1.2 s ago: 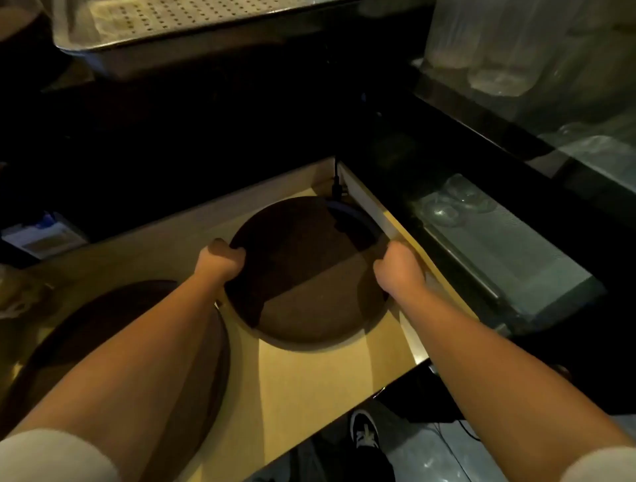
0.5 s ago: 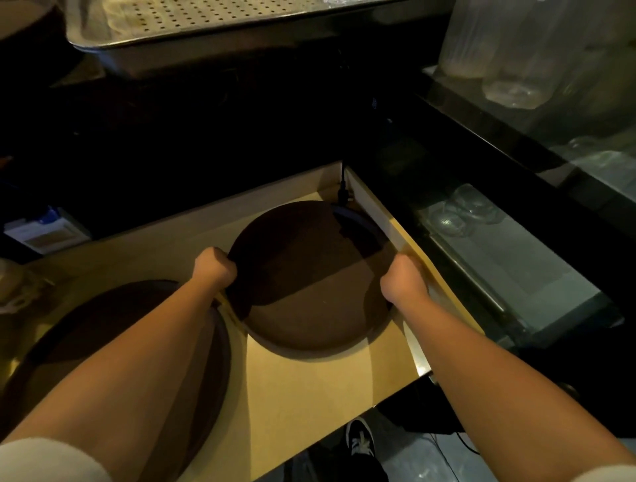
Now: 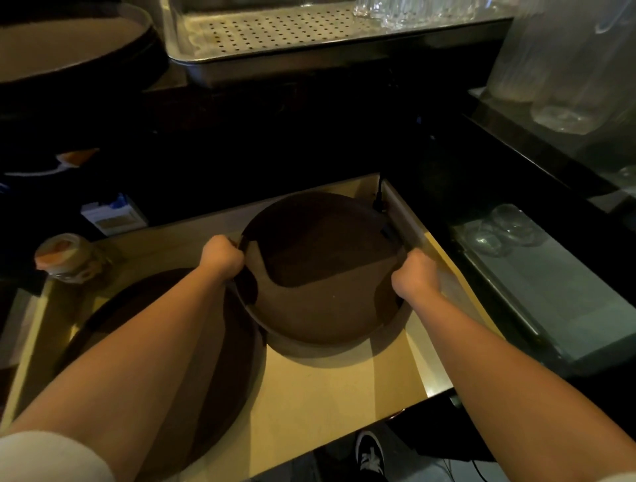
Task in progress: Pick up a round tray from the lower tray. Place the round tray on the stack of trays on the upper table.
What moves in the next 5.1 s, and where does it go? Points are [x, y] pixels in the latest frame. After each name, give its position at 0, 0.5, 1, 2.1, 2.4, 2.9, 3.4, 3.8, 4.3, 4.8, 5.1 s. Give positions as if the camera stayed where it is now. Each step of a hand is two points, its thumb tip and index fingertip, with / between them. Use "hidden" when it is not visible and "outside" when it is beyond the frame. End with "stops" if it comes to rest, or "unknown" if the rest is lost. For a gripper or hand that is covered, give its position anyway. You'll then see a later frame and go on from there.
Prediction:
round brown serving tray: [321, 268] [279, 277] [230, 300] [172, 361] [173, 366] [172, 366] [175, 359] [153, 330] [123, 287] [64, 211] [23, 137]
left hand: [229, 257]/[233, 262] [182, 278]/[185, 284] [128, 325]/[134, 322] [64, 467]/[70, 460] [67, 465]/[70, 459] [67, 456]/[72, 460] [63, 450]/[73, 452] [16, 421]/[28, 415] outside outside outside
right hand: [406, 273]/[409, 261] [359, 263]/[364, 253] [311, 265]/[313, 258] [238, 281]/[228, 275] [239, 288]/[230, 278] [234, 287]/[239, 285] [242, 281]/[243, 278] [236, 252]/[236, 240] [236, 209]/[233, 192] [211, 122]/[209, 102] [182, 44]/[185, 40]

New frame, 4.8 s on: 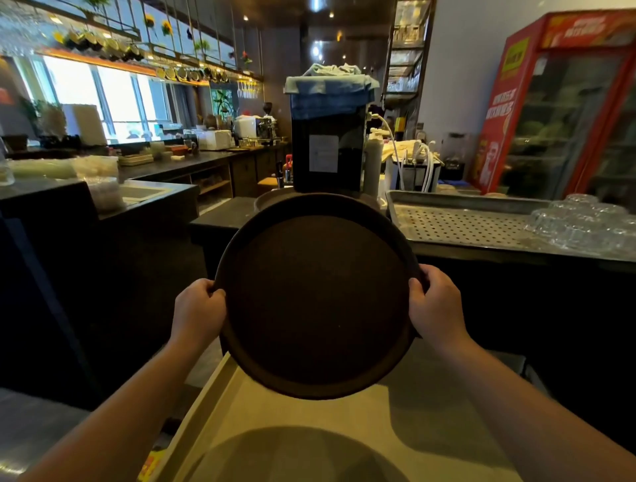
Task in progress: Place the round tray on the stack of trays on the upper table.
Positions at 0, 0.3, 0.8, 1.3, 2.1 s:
round brown serving tray: [318, 295] [319, 255] [325, 216] [318, 202] [315, 209]
left hand: [220, 290]/[225, 290] [227, 241]/[232, 243] [246, 205]/[245, 210] [253, 193]/[253, 195] [258, 197]/[255, 201]
right hand: [414, 276]/[415, 264] [412, 234]/[412, 231] [403, 208]/[401, 213] [387, 194]/[386, 198] [376, 198]/[377, 200]

